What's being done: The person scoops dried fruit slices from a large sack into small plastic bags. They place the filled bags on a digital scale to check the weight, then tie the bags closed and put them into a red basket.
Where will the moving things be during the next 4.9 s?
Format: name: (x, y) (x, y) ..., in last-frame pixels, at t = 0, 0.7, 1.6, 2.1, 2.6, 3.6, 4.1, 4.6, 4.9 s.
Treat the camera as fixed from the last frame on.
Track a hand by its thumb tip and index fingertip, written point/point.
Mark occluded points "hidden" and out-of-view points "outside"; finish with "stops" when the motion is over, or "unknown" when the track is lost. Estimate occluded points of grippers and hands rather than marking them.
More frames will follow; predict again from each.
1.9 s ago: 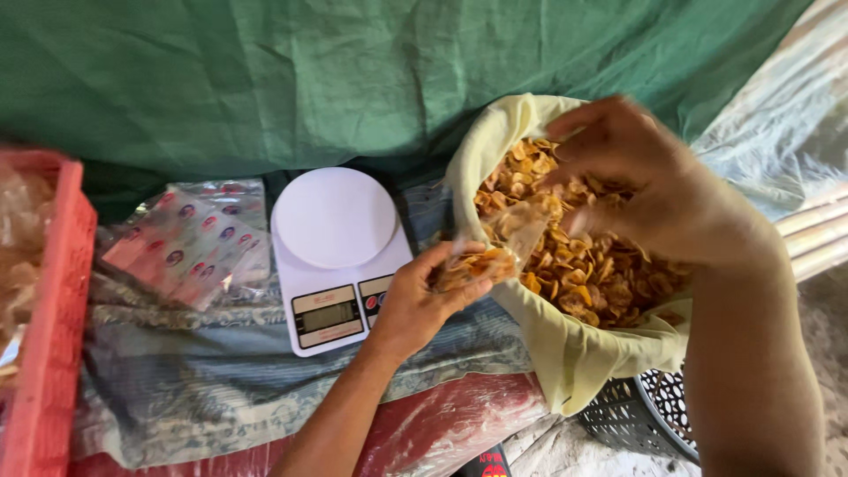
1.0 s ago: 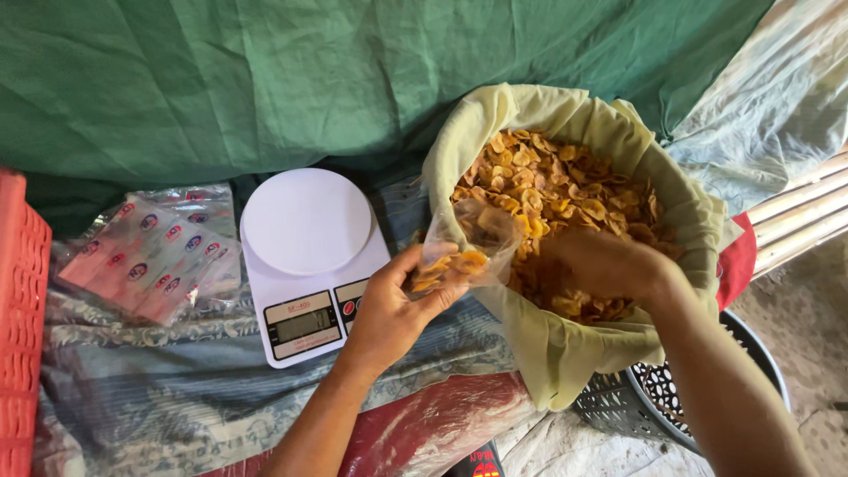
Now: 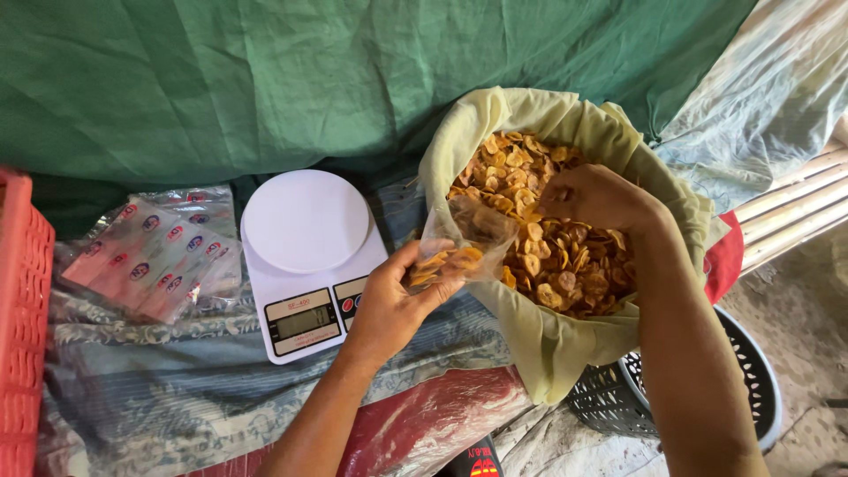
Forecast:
clear plastic bag of banana chips: (464, 252) (460, 254) (477, 244) (459, 251) (457, 255) (445, 255) (452, 251) (454, 248) (459, 248)
left hand: (459, 282)/(452, 250) (464, 288)/(458, 250) (450, 274)/(442, 222) (465, 295)/(461, 248) (456, 289)/(448, 243) stops
right hand: (549, 209)/(544, 207) (566, 196)/(557, 177) (499, 238)/(500, 231) (527, 193)/(520, 165) (527, 214)/(531, 198) (464, 254)/(428, 220) (527, 199)/(524, 193) (523, 224)/(526, 202) (527, 239)/(537, 217)

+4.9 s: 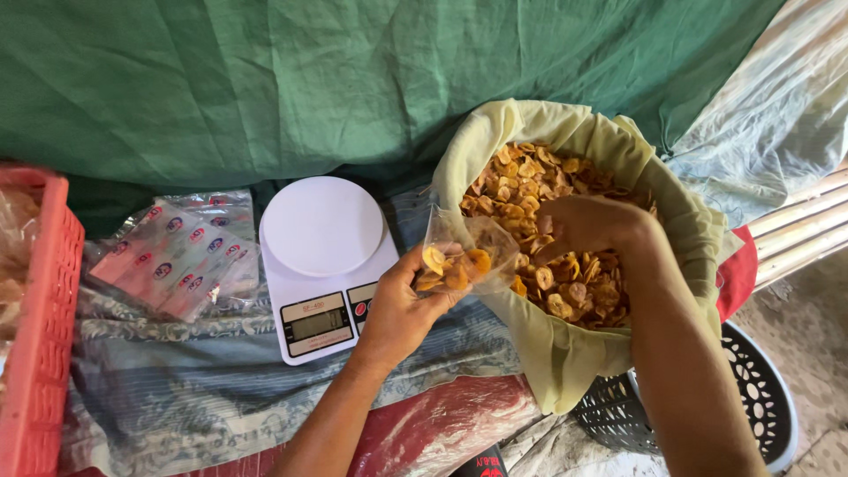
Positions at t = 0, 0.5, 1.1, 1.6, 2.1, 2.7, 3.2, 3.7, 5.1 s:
clear plastic bag of banana chips: (466, 254) (464, 255) (463, 257) (462, 256) (466, 255) (460, 258) (443, 238) (297, 174) (323, 221)
left hand: (464, 289)/(458, 251) (461, 286)/(455, 250) (461, 287)/(453, 251) (460, 287)/(454, 250) (464, 289)/(456, 252) (467, 288)/(452, 253) (484, 324)/(486, 320) (533, 459)/(515, 448) (500, 348)/(492, 335)
right hand: (534, 246)/(544, 225) (543, 244)/(544, 230) (542, 228)/(540, 221) (534, 247)/(521, 239) (557, 212)/(552, 190) (500, 306)/(483, 255) (476, 205)/(468, 188) (351, 185)/(320, 187) (398, 196)/(390, 179)

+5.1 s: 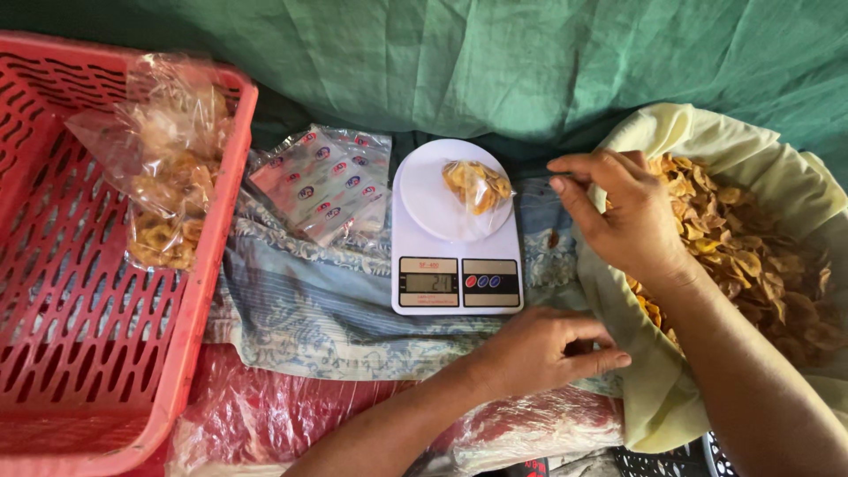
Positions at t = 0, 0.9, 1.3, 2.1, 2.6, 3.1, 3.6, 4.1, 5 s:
clear plastic bag of banana chips: (476, 189) (473, 194) (530, 226) (487, 206) (382, 144) (110, 256) (134, 232) (150, 221) (150, 221)
left hand: (622, 369)/(610, 353) (481, 260)/(440, 214) (507, 292)/(449, 151) (483, 245)/(469, 199) (429, 231)/(406, 217) (375, 239)/(373, 225) (367, 241)/(352, 235) (333, 206)/(328, 188) (326, 182)/(321, 176)
right hand: (559, 184)/(559, 166) (479, 248)/(498, 199) (553, 171)/(539, 134) (560, 144)/(544, 84) (399, 127)/(410, 117) (112, 276)/(69, 229) (158, 258)/(128, 219) (375, 184)/(371, 175) (366, 226)/(365, 211)

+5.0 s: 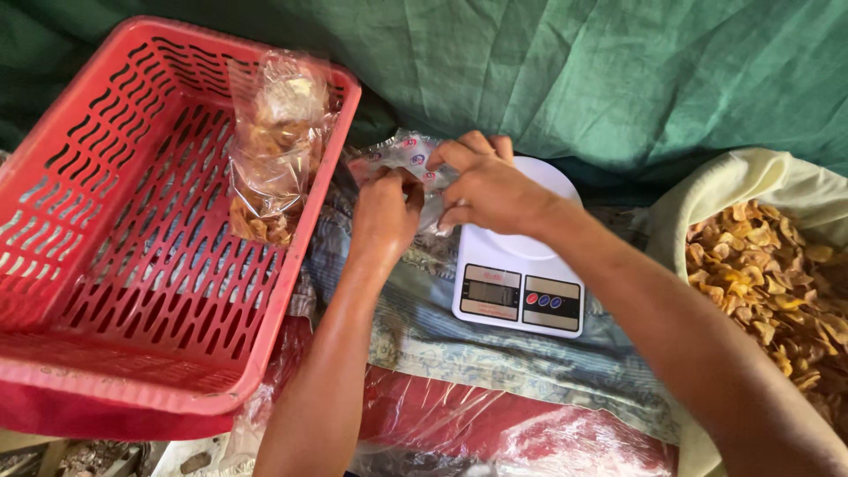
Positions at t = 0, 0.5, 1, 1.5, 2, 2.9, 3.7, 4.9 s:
small clear plastic bag: (431, 192) (509, 146) (613, 265) (605, 266) (606, 239) (610, 231) (613, 251) (615, 281)
left hand: (417, 189)/(413, 183) (466, 209)/(474, 189) (628, 256)/(600, 253) (622, 236)/(602, 239) (591, 237)/(580, 220) (599, 247)/(581, 238) (608, 269)/(591, 252) (610, 264)/(611, 251)
right hand: (448, 233)/(449, 219) (553, 138)/(539, 148) (641, 262)/(637, 198) (619, 215)/(634, 231) (637, 202)/(640, 211) (644, 232)/(644, 176) (630, 287)/(627, 258) (648, 316)/(592, 295)

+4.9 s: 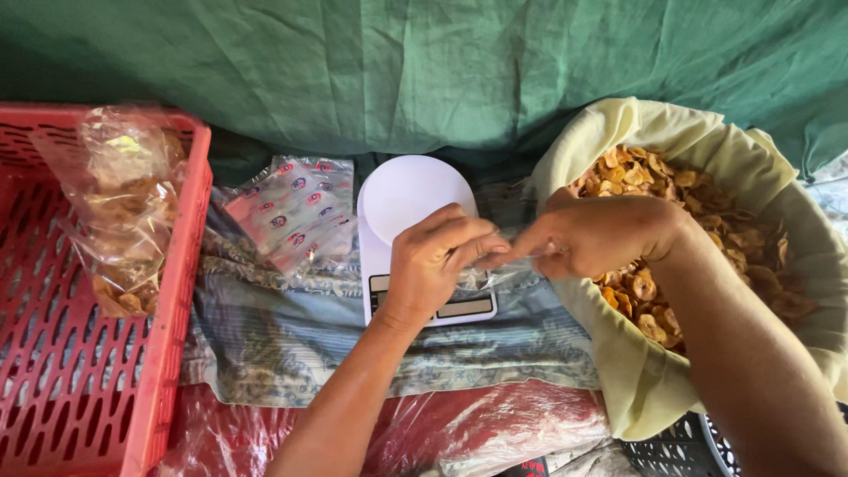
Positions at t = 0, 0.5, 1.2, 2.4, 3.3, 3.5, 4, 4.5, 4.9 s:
small clear plastic bag: (504, 252) (544, 251) (545, 259) (546, 271) (549, 271) (547, 273) (556, 270) (541, 266) (550, 276)
yellow banana chip: hidden hidden hidden hidden (637, 221) (573, 253) (615, 238) (545, 253) (540, 300)
left hand: (490, 239)/(486, 227) (532, 304)/(526, 284) (536, 303)/(540, 267) (535, 297)/(531, 284) (530, 302)/(525, 285) (533, 302)/(528, 284) (534, 300)/(529, 281) (535, 298)/(530, 279) (546, 312)/(551, 292)
right hand: (544, 274)/(493, 268) (579, 300)/(566, 292) (591, 280)/(566, 259) (613, 253)/(609, 235) (659, 239)/(668, 216) (591, 276)/(601, 262) (636, 251)/(652, 235) (557, 266)/(566, 251) (560, 257)/(534, 244)

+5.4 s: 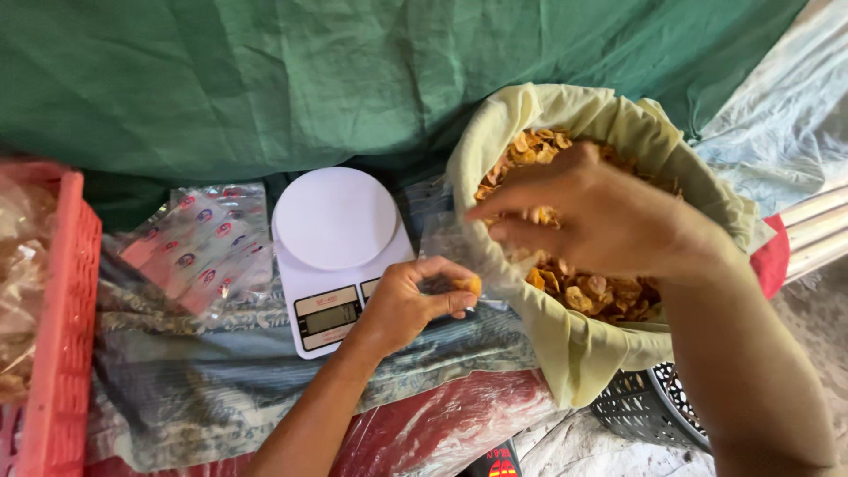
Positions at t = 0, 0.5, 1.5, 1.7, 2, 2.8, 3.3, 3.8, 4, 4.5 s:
small clear plastic bag: (470, 261) (496, 261) (481, 256) (486, 255) (484, 252) (489, 257) (490, 261) (487, 261) (495, 267) (498, 259)
yellow banana chip: (469, 285) (473, 288) (459, 271) (459, 273) (459, 271) (464, 283) (457, 280) (461, 285) stops
pinch of orange banana chips: hidden hidden (539, 223) (518, 234) (510, 230) (491, 272) (480, 281) (480, 282) (486, 293) (487, 290)
left hand: (471, 299)/(474, 287) (472, 302)/(475, 287) (464, 286)/(465, 265) (466, 289)/(465, 267) (466, 290)/(466, 265) (470, 305)/(477, 272) (472, 305)/(477, 258) (475, 310)/(479, 273) stops
right hand: (498, 233)/(479, 217) (526, 220)/(531, 202) (556, 231)/(564, 209) (540, 235)/(553, 220) (528, 241)/(542, 218) (514, 239)/(473, 223) (505, 243)/(476, 229) (496, 246)/(462, 225) (531, 183)/(514, 170) (525, 212)/(512, 213)

